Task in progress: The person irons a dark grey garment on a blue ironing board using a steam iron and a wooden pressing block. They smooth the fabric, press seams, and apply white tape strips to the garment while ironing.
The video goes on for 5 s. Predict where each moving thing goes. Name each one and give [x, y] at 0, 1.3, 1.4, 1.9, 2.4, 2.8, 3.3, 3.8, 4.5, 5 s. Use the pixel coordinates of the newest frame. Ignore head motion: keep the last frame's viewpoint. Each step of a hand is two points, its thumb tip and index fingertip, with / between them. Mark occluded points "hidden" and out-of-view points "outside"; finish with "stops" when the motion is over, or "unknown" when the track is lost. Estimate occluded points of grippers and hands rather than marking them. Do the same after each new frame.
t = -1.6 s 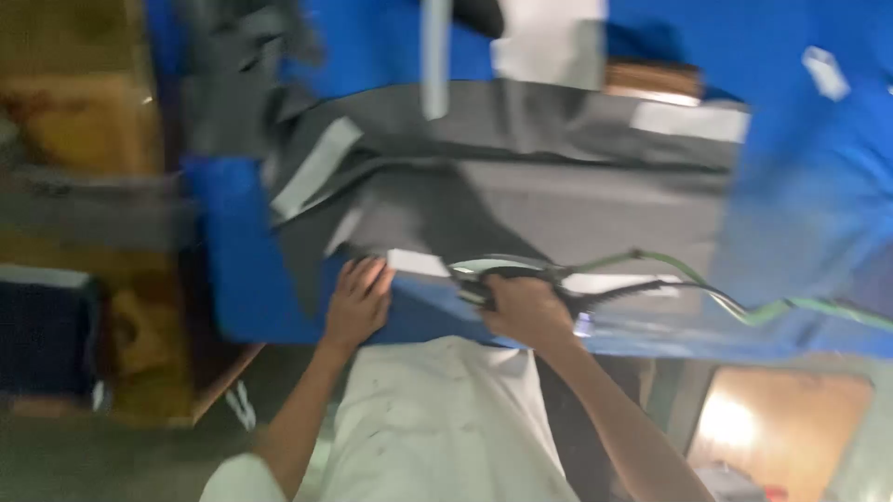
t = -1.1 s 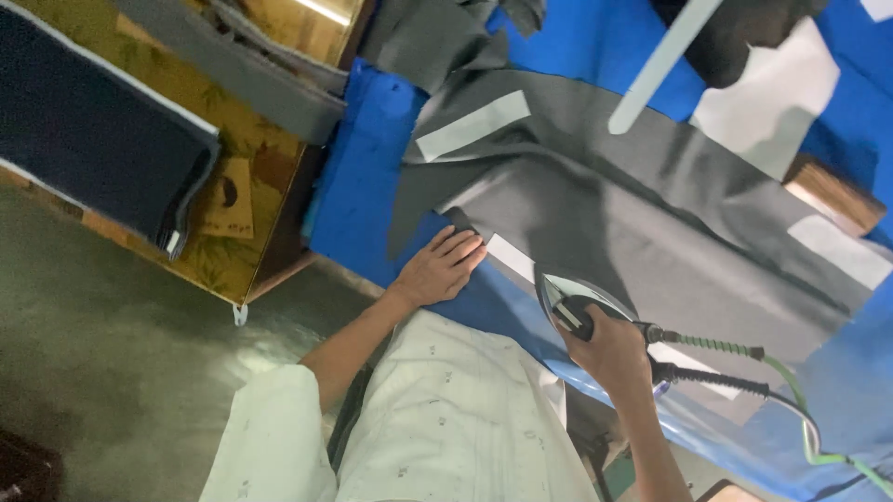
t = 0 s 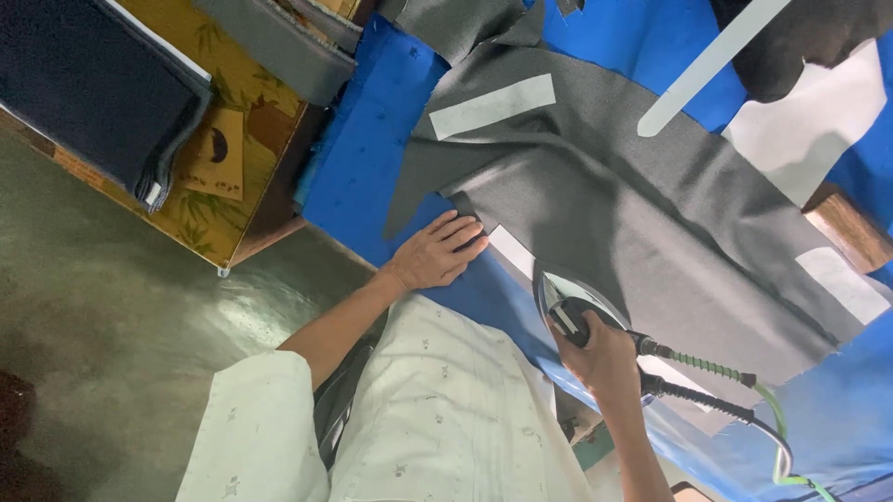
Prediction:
steam iron with black handle: [583, 318] [569, 317] [563, 310] [541, 280] [680, 372] [699, 381] [704, 387] [702, 398] [619, 352] [595, 336]
left hand: [468, 255]/[490, 241] [467, 252]/[491, 239] [463, 244]/[483, 227] [455, 209]/[476, 196] [500, 263]/[521, 257] [520, 310]/[528, 292] [538, 314]/[560, 298] [515, 294]/[530, 276] [537, 301]/[549, 291] [487, 252]/[495, 242]
right hand: [548, 337]/[577, 337] [539, 347]/[563, 334] [529, 332]/[555, 324] [503, 288]/[523, 277] [656, 369]/[688, 367] [667, 398]/[732, 389] [689, 394]/[739, 385] [685, 405]/[699, 404] [588, 370]/[623, 383] [574, 356]/[596, 367]

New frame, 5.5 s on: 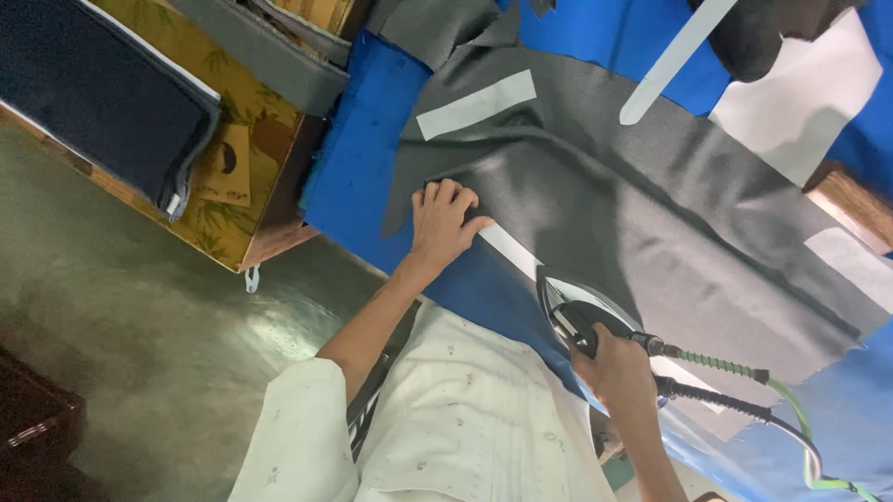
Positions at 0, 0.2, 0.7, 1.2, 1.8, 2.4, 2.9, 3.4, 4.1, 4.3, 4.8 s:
steam iron with black handle: [592, 322] [590, 322] [610, 348] [573, 304] [557, 290] [562, 303] [532, 272] [523, 250] [488, 264] [506, 297] [523, 252]
wooden pressing block: [851, 206] [851, 206] [851, 206] [851, 206] [851, 206] [851, 206] [851, 206] [851, 206] [770, 181] [745, 173] [677, 152]
dark grey garment panel: [628, 223] [629, 224] [622, 216] [612, 214] [615, 220] [626, 217] [619, 224] [628, 225] stops
left hand: [490, 219]/[470, 210] [491, 220]/[470, 209] [490, 220]/[469, 207] [494, 219]/[472, 207] [493, 220]/[471, 206] [482, 218]/[466, 213] [484, 213]/[470, 205] [620, 162]/[606, 161] unknown
right hand: [567, 342]/[595, 355] [565, 346]/[594, 352] [584, 372]/[608, 368] [544, 339]/[574, 326] [544, 317]/[552, 306] [539, 320]/[560, 340] [511, 301]/[529, 287] [485, 270]/[503, 271] [476, 272]/[472, 288] [471, 276]/[468, 291] [480, 262]/[502, 264]

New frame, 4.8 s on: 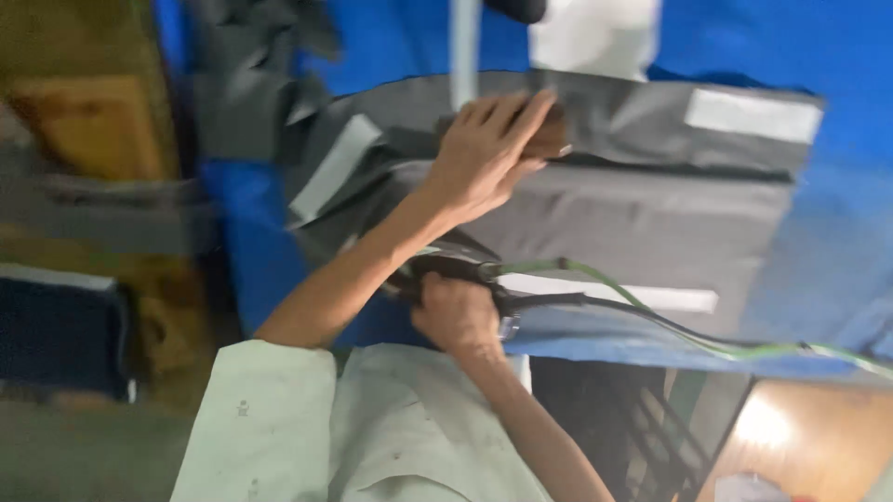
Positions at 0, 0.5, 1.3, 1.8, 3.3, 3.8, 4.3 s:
steam iron with black handle: [449, 276] [435, 277] [420, 286] stops
wooden pressing block: [509, 134] [307, 306] [247, 295] stops
left hand: [543, 162]/[550, 100] [337, 313]/[304, 282] [273, 278]/[219, 267] stops

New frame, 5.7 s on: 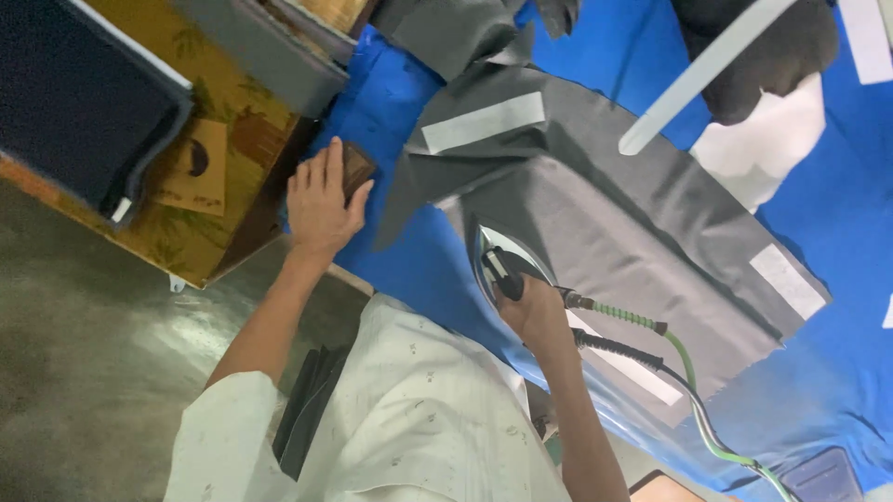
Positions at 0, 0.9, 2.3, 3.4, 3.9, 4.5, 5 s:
steam iron with black handle: [516, 279] [539, 293] [588, 332] [589, 332] [587, 342] [594, 338] [597, 339]
wooden pressing block: [336, 181] [467, 225] [524, 262] stops
left hand: [371, 181]/[339, 139] [498, 261]/[523, 220] [560, 292]/[577, 258] [349, 341]/[345, 324] [364, 341]/[360, 316] [415, 372]/[420, 368] [389, 429]/[378, 421]
right hand: [505, 291]/[508, 306] [517, 302]/[524, 319] [568, 355]/[585, 353] [588, 342]/[614, 348] [581, 350]/[603, 354] [583, 351]/[600, 363] [586, 354]/[602, 369]

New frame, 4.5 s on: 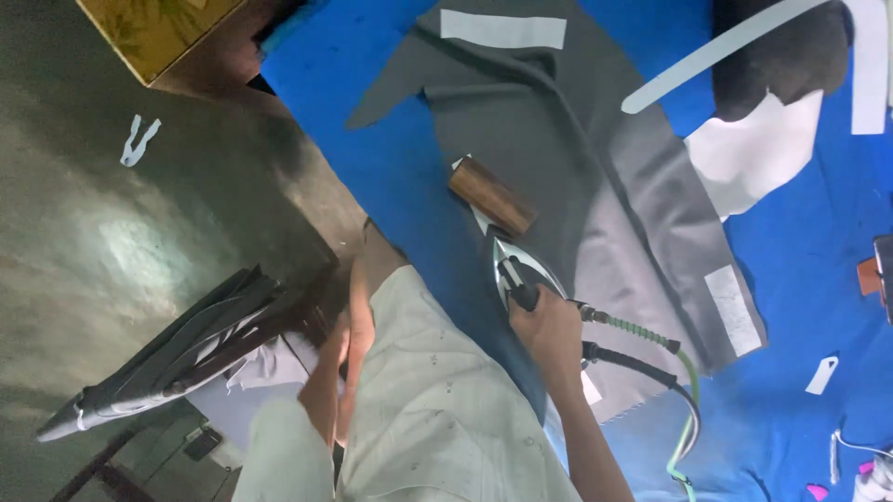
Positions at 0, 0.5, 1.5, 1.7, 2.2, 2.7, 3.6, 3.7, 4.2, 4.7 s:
steam iron with black handle: [530, 290] [533, 290] [532, 294] [528, 296] [535, 292] [536, 296] [533, 291] [536, 305] [596, 359] [568, 352]
wooden pressing block: [491, 197] [491, 197] [497, 181] [497, 156] [507, 161] [507, 181] [512, 181] [511, 191] [505, 272] [523, 212]
left hand: [340, 297]/[348, 301] [292, 355]/[284, 347] [493, 200]/[530, 184] [506, 196]/[536, 166] [528, 200]/[561, 167] [522, 216]/[563, 184] [530, 222]/[566, 191] [529, 233]/[567, 206] [516, 314]/[548, 299] [548, 256]/[576, 220]
right hand: [515, 300]/[528, 317] [517, 301]/[527, 320] [514, 320]/[521, 308] [512, 326]/[519, 313] [516, 318]/[523, 309] [523, 321]/[527, 317] [523, 318]/[522, 305] [524, 328]/[522, 319] [589, 358]/[590, 378] [544, 370]/[561, 369]

